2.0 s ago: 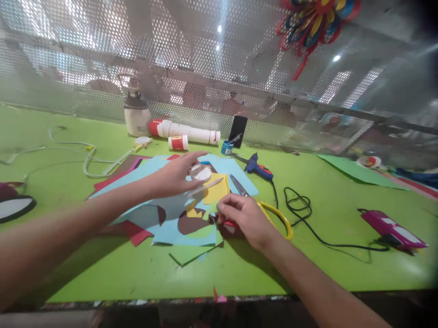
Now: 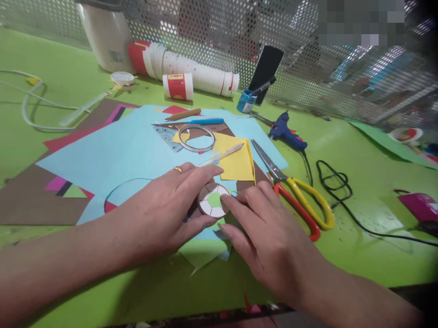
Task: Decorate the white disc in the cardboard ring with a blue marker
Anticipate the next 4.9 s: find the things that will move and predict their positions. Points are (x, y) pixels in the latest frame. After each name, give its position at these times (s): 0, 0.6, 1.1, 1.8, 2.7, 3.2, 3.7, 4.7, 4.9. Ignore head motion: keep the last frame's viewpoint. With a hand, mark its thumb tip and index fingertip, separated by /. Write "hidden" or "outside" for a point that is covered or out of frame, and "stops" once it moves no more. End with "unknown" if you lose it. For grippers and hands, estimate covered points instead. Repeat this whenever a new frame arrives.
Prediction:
left hand: (213, 213)/(220, 175) (214, 214)/(216, 181) (216, 214)/(219, 180) (215, 215)/(218, 180) (213, 214)/(216, 184) (212, 215)/(216, 184) (212, 217)/(218, 179) (207, 211)/(231, 181) (204, 214)/(232, 182)
right hand: (223, 223)/(219, 201) (219, 232)/(215, 208) (228, 222)/(224, 196) (218, 231)/(215, 210) (229, 224)/(225, 197) unknown

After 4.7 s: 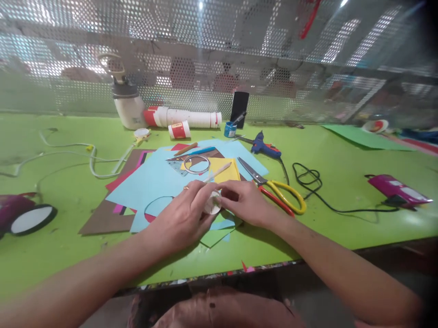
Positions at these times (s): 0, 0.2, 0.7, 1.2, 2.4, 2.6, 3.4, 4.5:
white disc in cardboard ring: (214, 203) (214, 204) (216, 206) (211, 198) (202, 184) (203, 187) (209, 197) (207, 196)
left hand: (211, 210)/(220, 188) (209, 212)/(222, 188) (211, 210)/(226, 188) (208, 210)/(220, 191) (208, 195)/(204, 168) (208, 194)/(204, 174) (209, 203)/(210, 180) (208, 201)/(206, 179)
right hand: (217, 198)/(214, 194) (221, 197)/(215, 200) (221, 202)/(211, 198) (228, 191)/(220, 188) (227, 186)/(224, 185) (232, 184)/(225, 184) (271, 146)/(271, 142) (262, 142)/(265, 138)

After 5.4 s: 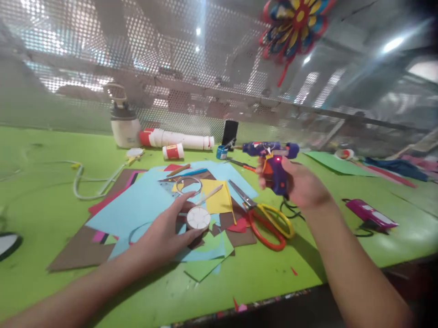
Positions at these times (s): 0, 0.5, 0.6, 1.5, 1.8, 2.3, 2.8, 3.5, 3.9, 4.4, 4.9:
blue hot glue gun: (272, 159) (238, 207) (236, 208) (233, 207) (233, 207) (233, 207) (234, 207) (233, 205) (234, 204) (271, 164) (252, 171)
right hand: (280, 156)/(259, 166) (244, 215)/(239, 227) (243, 216)/(241, 231) (239, 214)/(240, 226) (238, 212)/(240, 225) (238, 213)/(242, 226) (238, 212)/(242, 226) (237, 211)/(241, 226) (238, 210)/(242, 225) (268, 163)/(262, 172) (251, 172)/(253, 166)

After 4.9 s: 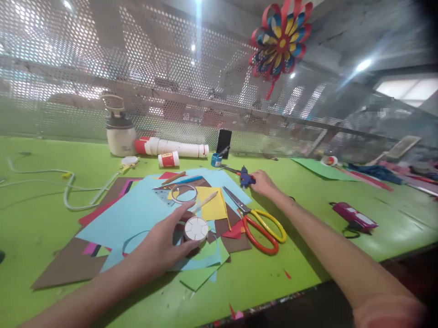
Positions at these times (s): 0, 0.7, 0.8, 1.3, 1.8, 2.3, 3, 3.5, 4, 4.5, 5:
white disc in cardboard ring: (196, 230) (188, 218) (190, 219) (191, 221) (195, 229) (196, 238) (195, 231) stops
small green paper cutout: hidden (203, 245) (203, 245) (203, 240) (210, 213) hidden hidden (195, 227) (200, 233) (201, 230) (196, 229)
left hand: (197, 237)/(195, 203) (195, 222)/(186, 196) (195, 223)/(188, 197) (196, 227)/(189, 198) (199, 238)/(196, 203) (198, 250)/(198, 221) (193, 221)/(189, 239) (196, 228)/(190, 243) (199, 233)/(197, 245) (185, 233)/(190, 214) (200, 242)/(197, 219)
right hand: (246, 179)/(247, 174) (208, 245)/(208, 243) (206, 248)/(208, 243) (209, 243)/(210, 249) (219, 218)/(211, 221) (211, 235)/(212, 245) (210, 232)/(209, 237) (206, 240)/(199, 234) (200, 235)/(208, 237) (204, 230)/(208, 232) (199, 229)/(203, 231)

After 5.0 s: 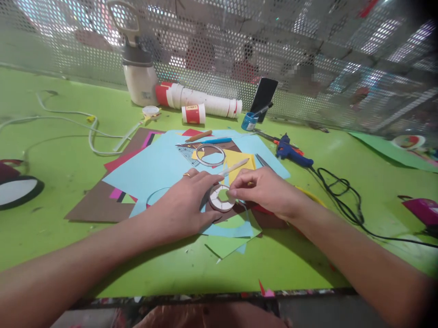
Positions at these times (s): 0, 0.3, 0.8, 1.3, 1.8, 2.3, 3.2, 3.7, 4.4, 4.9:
left hand: (228, 210)/(224, 185) (221, 213)/(227, 178) (229, 208)/(227, 172) (227, 209)/(231, 176) (226, 210)/(231, 173) (224, 210)/(231, 172) (222, 209)/(232, 171) (223, 209)/(232, 171) stops
right hand: (227, 196)/(231, 199) (229, 193)/(235, 196) (231, 198)/(234, 200) (230, 198)/(234, 202) (232, 200)/(234, 204) (231, 199)/(233, 204) (234, 200)/(233, 204) (233, 200)/(235, 203) (234, 226)/(224, 209) (230, 241)/(219, 204)

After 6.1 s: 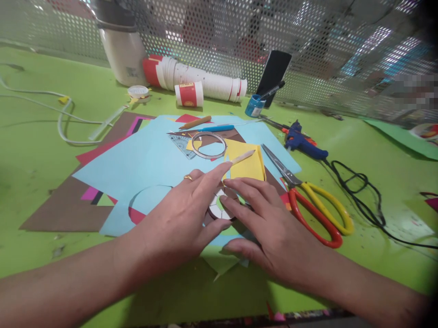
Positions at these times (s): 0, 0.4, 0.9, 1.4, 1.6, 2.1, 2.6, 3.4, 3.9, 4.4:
white disc in cardboard ring: (222, 204) (222, 204) (223, 205) (222, 205) (222, 206) (223, 205) (224, 207) (227, 209) (236, 209) (234, 198)
small green paper cutout: (221, 202) (221, 204) (223, 203) (222, 203) (222, 203) (223, 204) (223, 204) (226, 204) (235, 207) (232, 197)
left hand: (221, 213)/(230, 166) (221, 214)/(230, 166) (220, 215)/(230, 167) (219, 215)/(233, 169) (218, 214)/(230, 169) (221, 214)/(232, 168) (222, 215)/(231, 171) (221, 216)/(241, 169) (232, 224)/(245, 171) (236, 211)/(228, 163)
right hand: (223, 250)/(220, 201) (229, 249)/(221, 202) (237, 239)/(223, 200) (244, 219)/(224, 216) (243, 219)/(222, 216) (250, 213)/(232, 212) (242, 207)/(231, 207) (240, 208)/(228, 208) (248, 203)/(237, 196) (242, 201)/(234, 186)

